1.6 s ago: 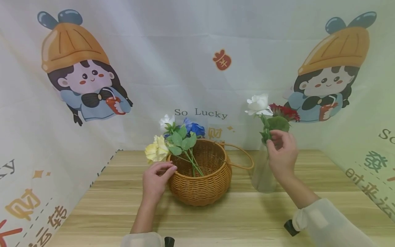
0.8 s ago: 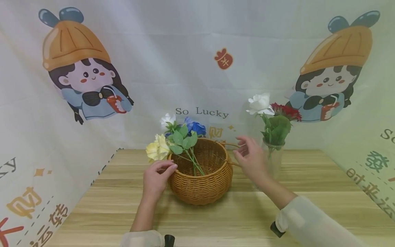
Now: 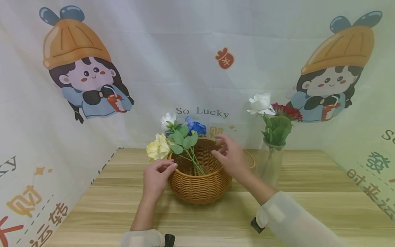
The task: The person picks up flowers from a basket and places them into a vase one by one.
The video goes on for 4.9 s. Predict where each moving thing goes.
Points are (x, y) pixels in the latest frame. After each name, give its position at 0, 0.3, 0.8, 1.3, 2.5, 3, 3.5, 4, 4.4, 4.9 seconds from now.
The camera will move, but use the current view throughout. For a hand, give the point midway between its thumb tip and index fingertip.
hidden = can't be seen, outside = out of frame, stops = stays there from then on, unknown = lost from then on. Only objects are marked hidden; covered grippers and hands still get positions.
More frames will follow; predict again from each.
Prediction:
white rose with leafy stem: (169, 121) (169, 121) (169, 121) (169, 121) (165, 114) (166, 108) (162, 100) (199, 79) (224, 68) (251, 45)
right hand: (208, 142) (200, 142) (194, 144) (192, 151) (191, 154) (191, 155) (193, 149) (201, 142) (214, 136) (228, 124)

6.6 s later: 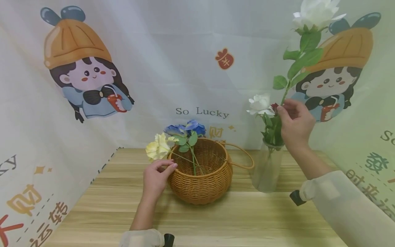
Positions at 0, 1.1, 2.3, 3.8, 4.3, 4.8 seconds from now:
white rose with leafy stem: (316, 15) (320, 54) (303, 101) (311, 115) stops
right hand: (270, 106) (273, 124) (269, 132) (247, 147) (227, 147) (213, 148)

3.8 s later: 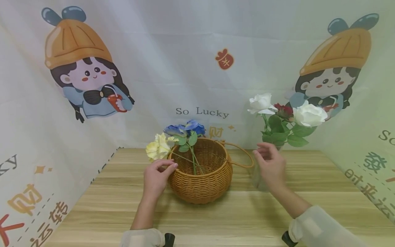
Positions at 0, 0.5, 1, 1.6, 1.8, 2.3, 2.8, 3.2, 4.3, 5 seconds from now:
yellow flower with thin stem: (159, 148) (159, 148) (159, 148) (159, 148) (159, 148) (159, 148) (159, 148) (159, 148) (160, 147) (179, 115)
right hand: (247, 146) (227, 147) (213, 148) (201, 140) (196, 136) (187, 143) (185, 152) (185, 157) (188, 163) (190, 148)

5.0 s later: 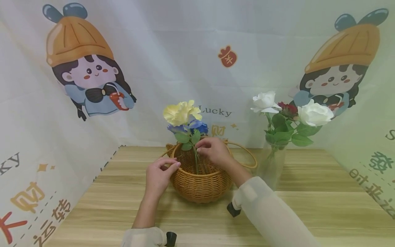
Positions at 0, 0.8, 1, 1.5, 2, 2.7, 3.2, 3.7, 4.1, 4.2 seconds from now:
yellow flower with thin stem: (181, 113) (214, 95) (234, 91) (262, 81) (273, 74) (319, 62) (316, 72) (316, 92) (304, 88) (300, 87)
right hand: (192, 147) (208, 135) (218, 132) (235, 125) (247, 119) (272, 109) (273, 116) (272, 125) stops

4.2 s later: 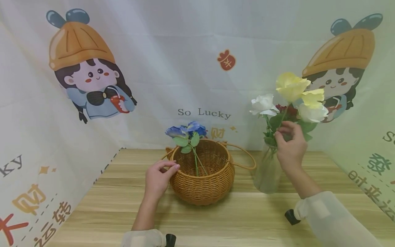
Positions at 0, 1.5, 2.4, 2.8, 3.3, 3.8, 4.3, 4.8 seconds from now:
yellow flower with thin stem: (297, 90) (277, 80) (279, 98) (277, 101) (273, 122) (273, 128) stops
right hand: (269, 127) (261, 116) (262, 130) (262, 131) (266, 137) (264, 147) (262, 154) (252, 159)

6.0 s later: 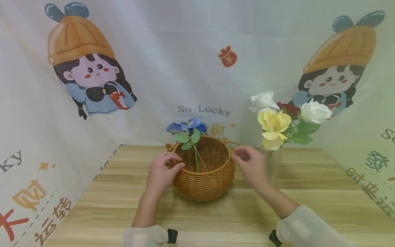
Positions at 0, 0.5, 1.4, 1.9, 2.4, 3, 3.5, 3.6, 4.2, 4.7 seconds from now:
light blue iris flower: (180, 128) (180, 128) (180, 128) (180, 128) (180, 128) (180, 128) (179, 125) (178, 124) (181, 113) (189, 104)
right hand: (226, 151) (214, 145) (194, 143) (194, 147) (193, 150) (193, 153) (192, 154) (192, 154) (195, 147) (199, 141)

